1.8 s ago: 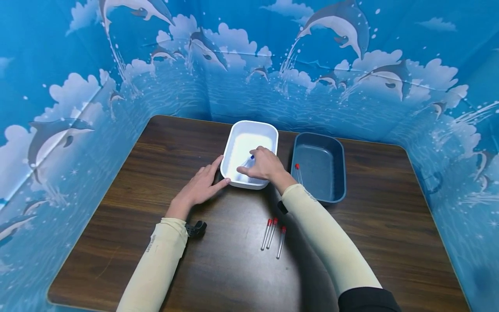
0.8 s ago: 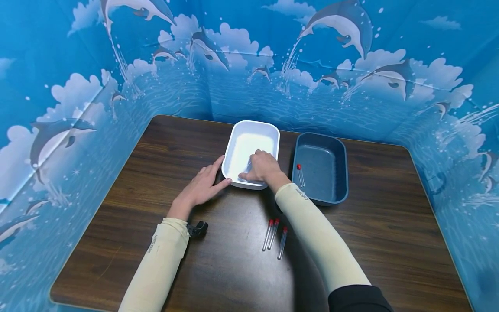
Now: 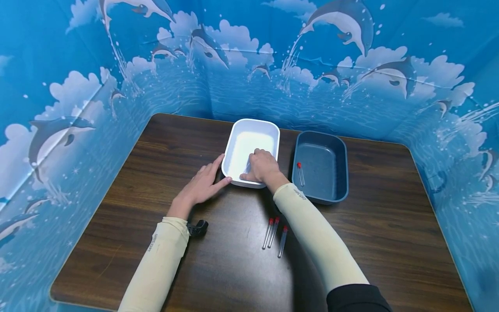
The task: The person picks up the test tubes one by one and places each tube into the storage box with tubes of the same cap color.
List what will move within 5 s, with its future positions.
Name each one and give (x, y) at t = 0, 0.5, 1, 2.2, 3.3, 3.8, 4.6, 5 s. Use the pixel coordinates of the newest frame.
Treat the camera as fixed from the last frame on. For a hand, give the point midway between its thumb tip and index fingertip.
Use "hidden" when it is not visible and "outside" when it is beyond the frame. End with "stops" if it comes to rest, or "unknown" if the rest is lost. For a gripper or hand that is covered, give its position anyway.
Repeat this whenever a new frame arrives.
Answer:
right hand: (240, 168) (240, 167) (239, 168) (239, 166) (240, 164) (246, 167) (276, 177) (289, 181)

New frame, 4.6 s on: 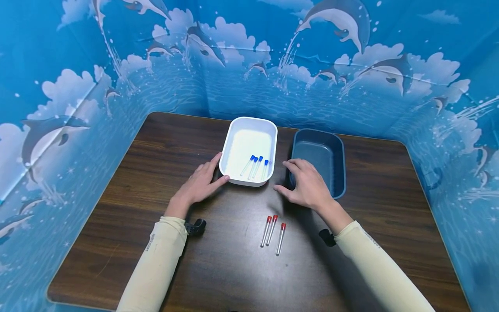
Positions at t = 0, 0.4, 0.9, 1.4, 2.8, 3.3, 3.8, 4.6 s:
right hand: (273, 175) (286, 179) (304, 182) (323, 188) (335, 187) stops

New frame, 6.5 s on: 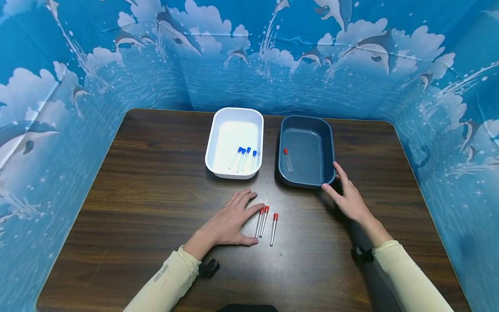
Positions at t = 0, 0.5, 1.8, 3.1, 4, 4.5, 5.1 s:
red-capped test tube: (259, 223) (257, 220) (263, 201) (286, 168) (299, 160) (305, 158) (306, 161)
left hand: (256, 222) (254, 219) (260, 201) (284, 168) (297, 161) (302, 160) (303, 162)

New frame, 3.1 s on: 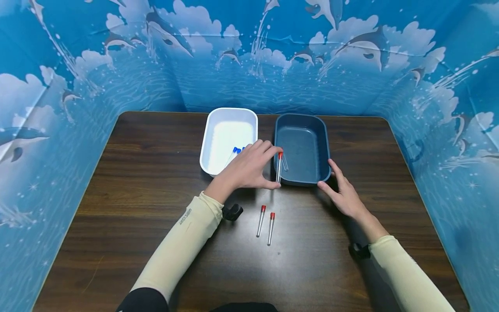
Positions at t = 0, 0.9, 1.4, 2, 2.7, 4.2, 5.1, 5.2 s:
red-capped test tube: (279, 168) (293, 160) (299, 158) (300, 161) stops
left hand: (277, 169) (290, 161) (296, 160) (297, 162) stops

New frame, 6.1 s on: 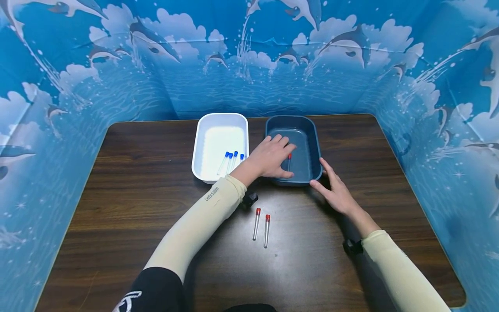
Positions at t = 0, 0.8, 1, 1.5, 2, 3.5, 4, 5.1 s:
red-capped test tube: (257, 224) (257, 224) (257, 224) (257, 224) (257, 224) (256, 224) (254, 223) (262, 206)
left hand: (290, 161) (284, 175) (281, 179) (270, 191) (256, 211) (254, 225) (253, 224) (259, 206)

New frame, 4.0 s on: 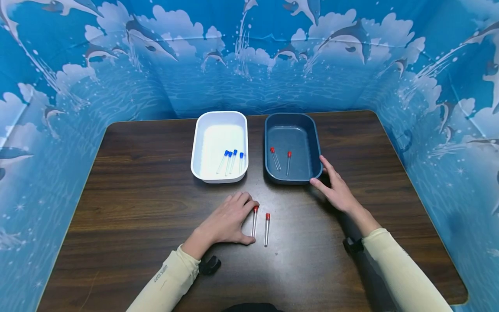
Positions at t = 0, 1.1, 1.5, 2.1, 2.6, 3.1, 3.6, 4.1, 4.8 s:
red-capped test tube: (254, 222) (261, 205) (266, 195) (273, 177) (279, 166) (284, 160) (285, 158) (285, 161) (285, 163)
left hand: (252, 223) (258, 206) (263, 194) (270, 177) (277, 166) (281, 160) (282, 160) (282, 163) (280, 166)

